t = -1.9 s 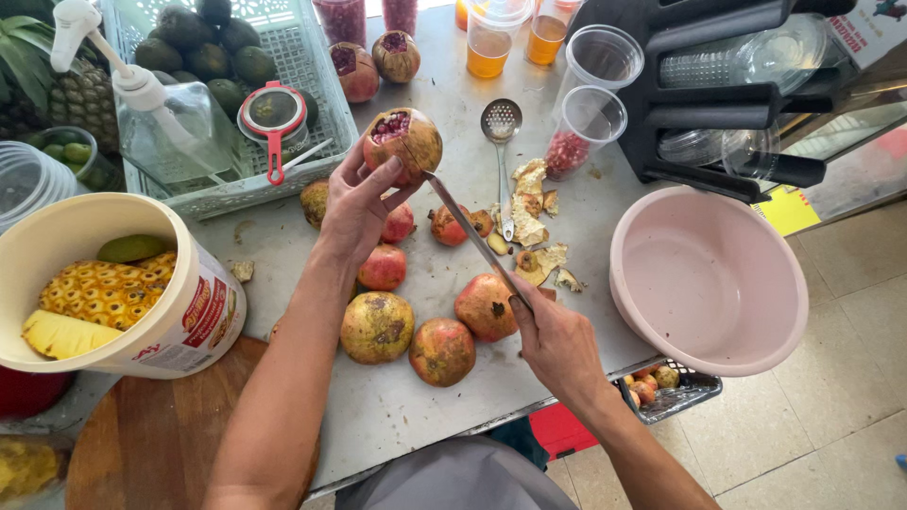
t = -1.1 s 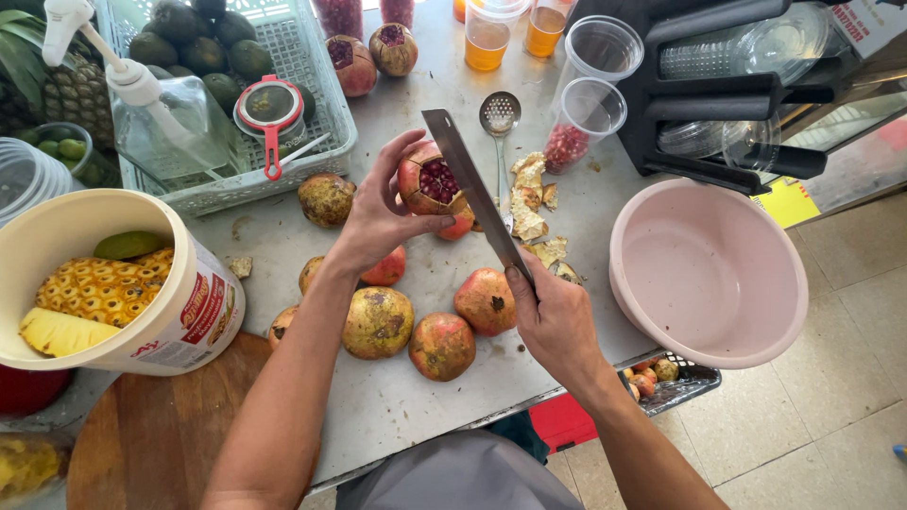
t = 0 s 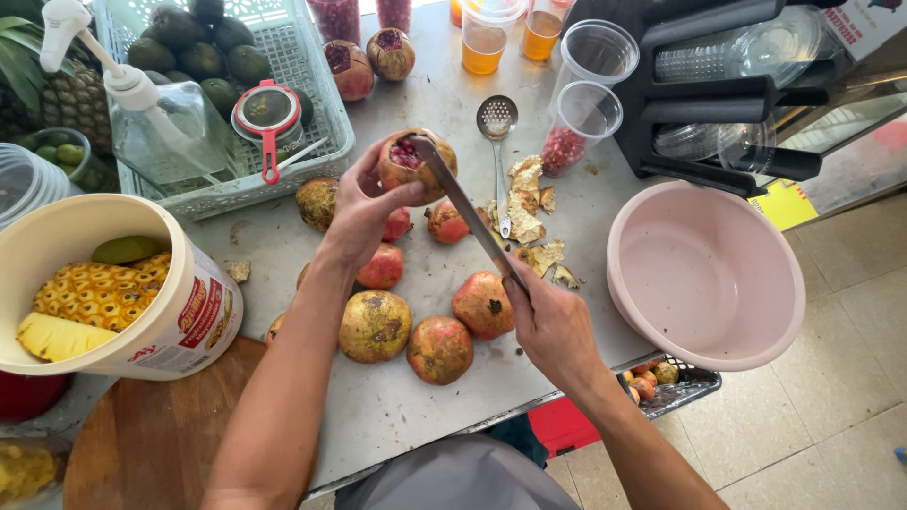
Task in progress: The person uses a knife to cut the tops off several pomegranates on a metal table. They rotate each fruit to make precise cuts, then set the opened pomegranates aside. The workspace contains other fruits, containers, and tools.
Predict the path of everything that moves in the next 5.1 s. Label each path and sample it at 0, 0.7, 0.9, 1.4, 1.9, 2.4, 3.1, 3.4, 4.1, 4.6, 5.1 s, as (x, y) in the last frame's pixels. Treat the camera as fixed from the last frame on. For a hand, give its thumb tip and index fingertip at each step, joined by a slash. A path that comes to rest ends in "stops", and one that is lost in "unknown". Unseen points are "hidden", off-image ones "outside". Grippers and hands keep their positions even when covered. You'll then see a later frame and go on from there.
long steel knife: (468, 213) (539, 187) (547, 180) (540, 156) (534, 168) (527, 166) (482, 205) (490, 202) (501, 177) (527, 192) (535, 193)
yellowish-red pomegranate with open top: (417, 166) (436, 103) (447, 77) (445, 52) (441, 60) stops
small red-orange pomegranate: (448, 222) (448, 222) (448, 222) (448, 222) (448, 222) (460, 180) (461, 191) (464, 195) (471, 201) (480, 203) (454, 181)
left hand: (425, 188)/(410, 132) (457, 107)/(410, 98) (472, 83)/(421, 66) (469, 65)/(420, 46) (477, 145)/(463, 138) (461, 156)/(470, 155) (456, 164)/(466, 183) (465, 163)/(466, 187) (479, 170)/(478, 182) (480, 173)/(484, 178) (435, 154)/(463, 160)
right hand: (508, 284)/(506, 251) (553, 252)/(547, 244) (556, 233)/(549, 234) (555, 205)/(552, 207) (549, 219)/(545, 220) (539, 254)/(545, 213) (514, 290)/(519, 252) (522, 284)/(525, 249) (532, 267)/(532, 241) (552, 255)/(545, 239) (544, 264)/(545, 241)

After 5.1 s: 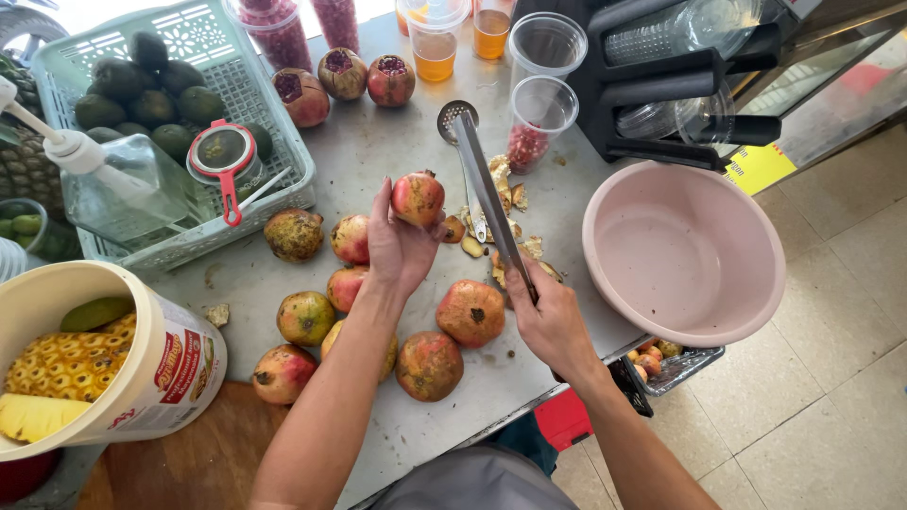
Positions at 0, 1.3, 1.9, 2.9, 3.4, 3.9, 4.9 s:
long steel knife: (492, 203) (434, 193) (431, 199) (432, 188) (450, 200) (425, 188) (452, 190)
small red-orange pomegranate: (417, 198) (417, 204) (407, 199) (417, 204) (397, 193) (408, 201) (396, 188)
left hand: (387, 179)/(417, 180) (389, 181)/(422, 185) (374, 178)/(407, 186) (388, 180)/(417, 206) (363, 169)/(401, 183) (382, 171)/(409, 191) (362, 168)/(399, 183)
right hand: (510, 272)/(510, 249) (472, 273)/(472, 253) (473, 275)/(473, 250) (476, 268)/(476, 249) (487, 279)/(483, 256) (472, 270)/(470, 248) (490, 273)/(490, 255)

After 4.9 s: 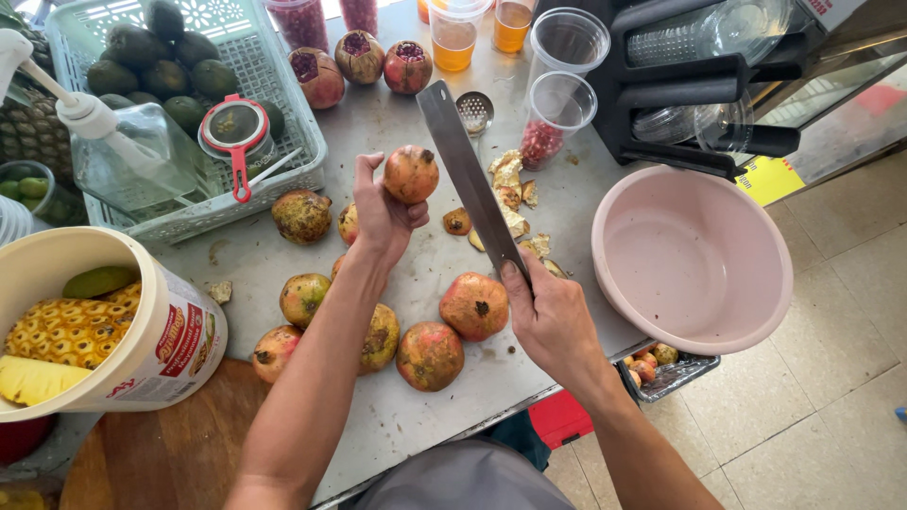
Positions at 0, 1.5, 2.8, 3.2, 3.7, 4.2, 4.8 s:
long steel knife: (471, 178) (457, 198) (434, 171) (433, 177) (453, 202) (450, 226) (449, 218)
small red-orange pomegranate: (411, 174) (394, 173) (419, 187) (414, 189) (383, 171) stops
left hand: (379, 152)/(415, 170) (363, 148)/(409, 169) (394, 160)/(420, 188) (384, 160)/(405, 188) (355, 143)/(384, 162) (355, 139)/(385, 154) (359, 139)/(389, 152)
right hand: (505, 264)/(505, 247) (500, 275)/(497, 252) (479, 252)/(479, 232) (480, 259)/(478, 239) (519, 276)/(508, 244) (520, 285)/(511, 256) (523, 280)/(510, 253)

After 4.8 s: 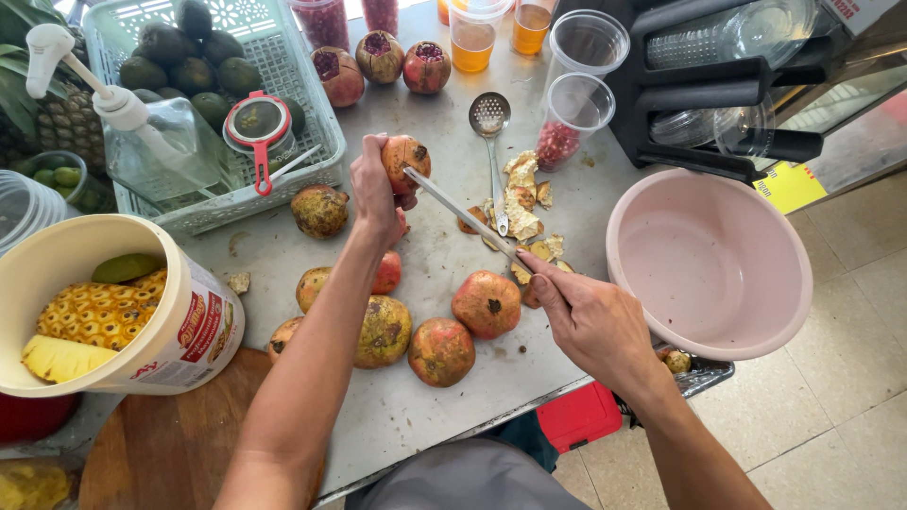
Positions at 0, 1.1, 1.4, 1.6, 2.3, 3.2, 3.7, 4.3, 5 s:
long steel knife: (463, 215) (466, 212) (465, 211) (478, 222) (522, 175) (505, 174) (486, 175) (479, 177) (497, 208)
small red-orange pomegranate: (404, 164) (406, 168) (405, 169) (406, 174) (446, 200) (467, 199) (464, 192) (465, 195) (416, 145)
left hand: (378, 136)/(406, 150) (377, 139)/(407, 153) (371, 155)/(402, 152) (371, 162)/(400, 147) (420, 173)/(449, 159) (477, 230)/(460, 165) (475, 218)/(458, 161) (475, 220)/(463, 165) (395, 145)/(407, 133)
right hand: (535, 278)/(523, 252) (538, 271)/(524, 246) (526, 279)/(516, 255) (526, 274)/(523, 314) (536, 250)/(525, 267) (524, 251)/(523, 235) (515, 256)/(516, 228) (514, 256)/(514, 228) (535, 282)/(531, 253)

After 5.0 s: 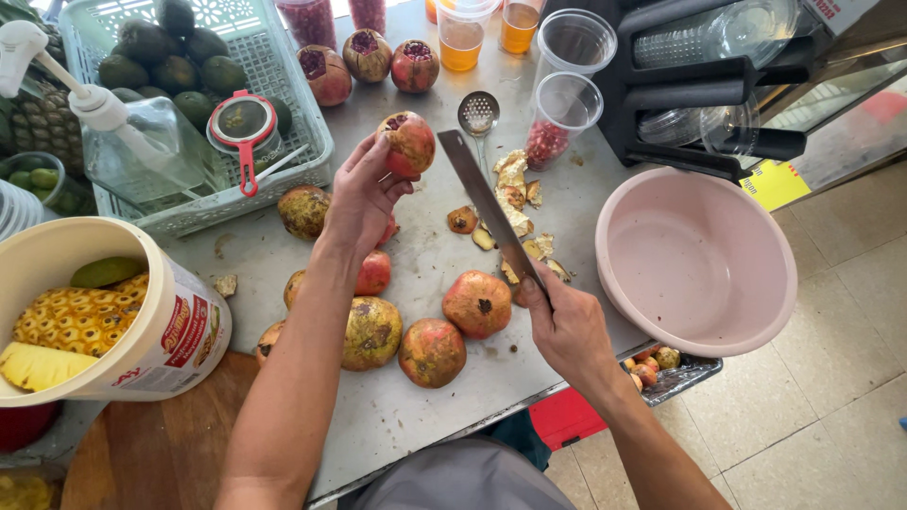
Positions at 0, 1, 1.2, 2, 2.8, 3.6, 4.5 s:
long steel knife: (488, 208) (463, 170) (462, 184) (479, 181) (469, 183) (470, 204) (469, 179)
small red-orange pomegranate: (405, 144) (446, 186) (436, 177) (438, 170) (441, 178) (423, 154) (439, 175)
left hand: (384, 145)/(396, 132) (459, 221)/(442, 152) (451, 209)/(434, 147) (443, 202)/(425, 143) (456, 210)/(437, 146) (422, 167)/(415, 136) (448, 210)/(434, 142)
right hand: (525, 281)/(522, 253) (504, 256)/(502, 230) (504, 264)/(502, 234) (513, 264)/(514, 240) (505, 264)/(504, 232) (509, 281)/(505, 248) (507, 264)/(506, 234)

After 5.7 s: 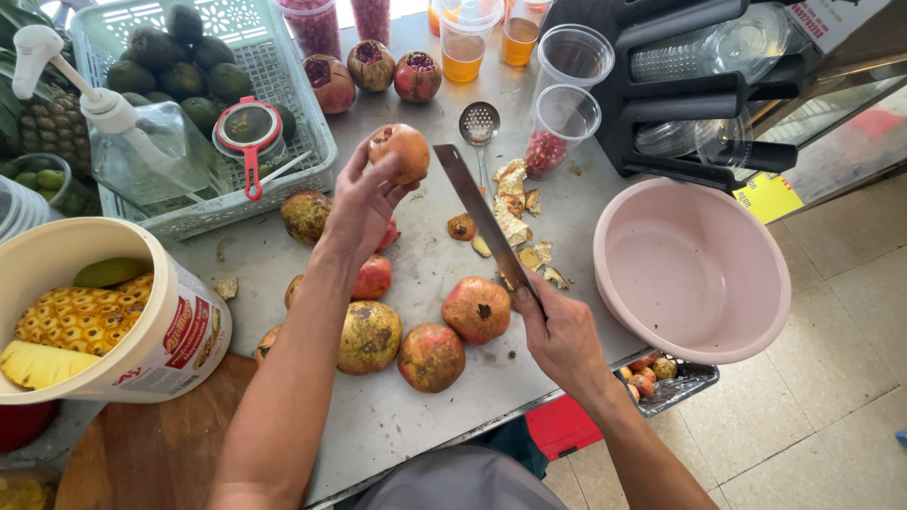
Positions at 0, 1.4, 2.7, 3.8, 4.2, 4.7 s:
long steel knife: (483, 218) (466, 194) (487, 206) (503, 181) (493, 167) (486, 164)
small red-orange pomegranate: (398, 153) (441, 183) (421, 175) (413, 122) (440, 152) (446, 164)
left hand: (395, 160)/(393, 128) (453, 215)/(435, 148) (443, 211)/(419, 139) (433, 147)/(404, 98) (455, 183)/(437, 118) (455, 194)/(441, 132)
right hand: (519, 289)/(515, 259) (501, 276)/(501, 244) (521, 284)/(519, 256) (520, 241)/(517, 236) (512, 229)/(511, 220) (514, 241)/(513, 222)

